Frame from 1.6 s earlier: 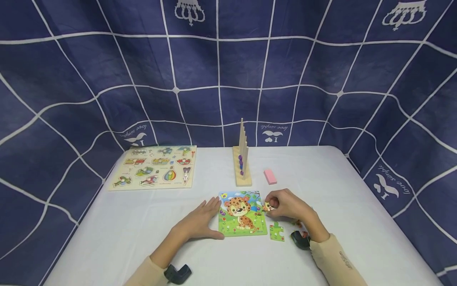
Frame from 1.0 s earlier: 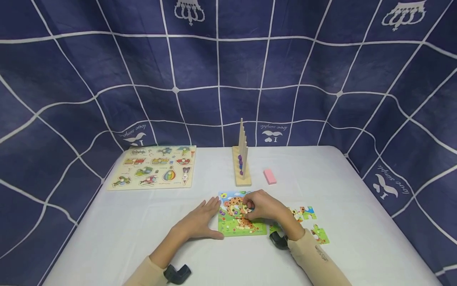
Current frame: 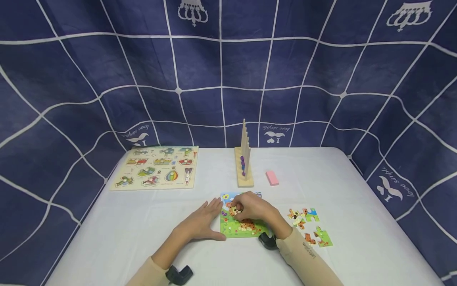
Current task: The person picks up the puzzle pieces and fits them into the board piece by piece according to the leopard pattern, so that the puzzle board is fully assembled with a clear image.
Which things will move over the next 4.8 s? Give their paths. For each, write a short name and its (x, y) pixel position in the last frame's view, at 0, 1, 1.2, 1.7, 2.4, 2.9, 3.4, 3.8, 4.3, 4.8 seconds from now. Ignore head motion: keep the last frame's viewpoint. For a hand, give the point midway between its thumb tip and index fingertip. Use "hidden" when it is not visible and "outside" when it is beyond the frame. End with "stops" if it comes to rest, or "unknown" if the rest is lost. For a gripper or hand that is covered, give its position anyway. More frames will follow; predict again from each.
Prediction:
right hand: (232, 217) (230, 215) (231, 216) (231, 216) (232, 216) (236, 215) (253, 217) (269, 217) (288, 216) (295, 224)

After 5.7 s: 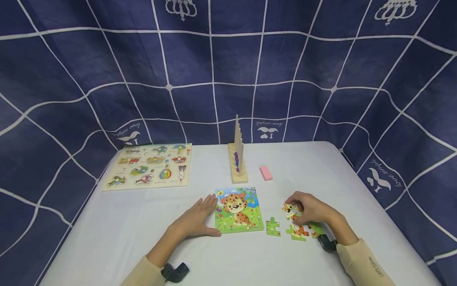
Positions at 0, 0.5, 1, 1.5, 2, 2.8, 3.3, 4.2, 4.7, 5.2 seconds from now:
jigsaw piece with leopard face: (291, 211) (289, 207) (289, 206) (286, 206) (277, 203) (256, 202) (240, 206) stops
right hand: (290, 216) (286, 213) (286, 213) (284, 211) (276, 208) (255, 206) (240, 211) (234, 212) stops

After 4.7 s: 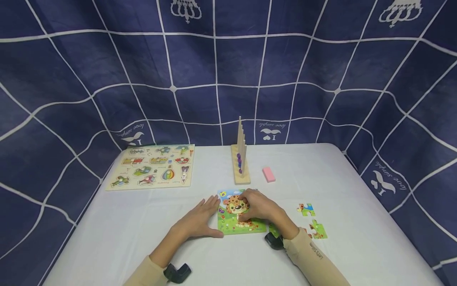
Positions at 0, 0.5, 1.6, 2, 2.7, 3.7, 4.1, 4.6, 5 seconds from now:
right hand: (237, 213) (236, 212) (236, 213) (236, 213) (238, 215) (260, 214) (273, 213) (292, 215) (306, 215)

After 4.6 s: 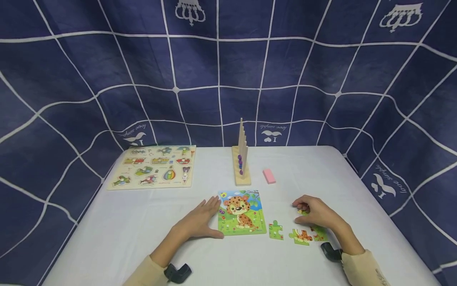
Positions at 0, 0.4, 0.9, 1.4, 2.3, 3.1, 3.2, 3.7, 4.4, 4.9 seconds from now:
blue and green jigsaw piece: (304, 211) (308, 211) (307, 211) (307, 211) (306, 212) (303, 211) (301, 211) (289, 208) (264, 203) (255, 206)
right hand: (293, 216) (307, 216) (310, 217) (310, 217) (310, 218) (307, 217) (306, 217) (293, 213) (268, 207) (258, 210)

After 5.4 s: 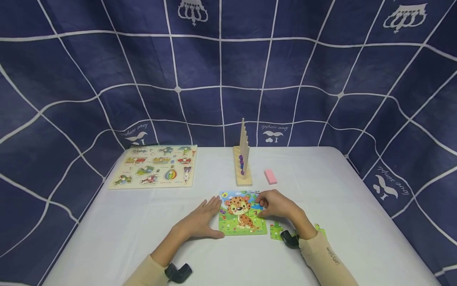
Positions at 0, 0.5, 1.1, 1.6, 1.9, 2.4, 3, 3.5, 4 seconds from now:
right hand: (256, 214) (255, 214) (255, 213) (252, 213) (253, 213) (253, 214) (252, 214) (253, 217) (261, 221)

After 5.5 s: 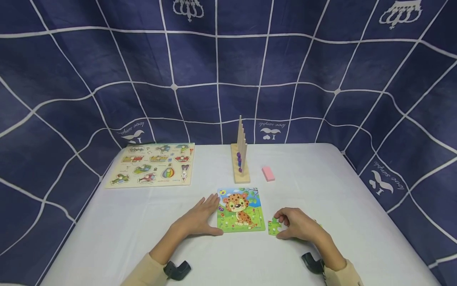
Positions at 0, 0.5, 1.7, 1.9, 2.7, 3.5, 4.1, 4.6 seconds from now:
green grass corner jigsaw piece: (274, 227) (275, 226) (273, 222) (269, 222) (240, 221) (227, 220) stops
right hand: (275, 233) (275, 232) (274, 227) (270, 226) (242, 224) (228, 223) stops

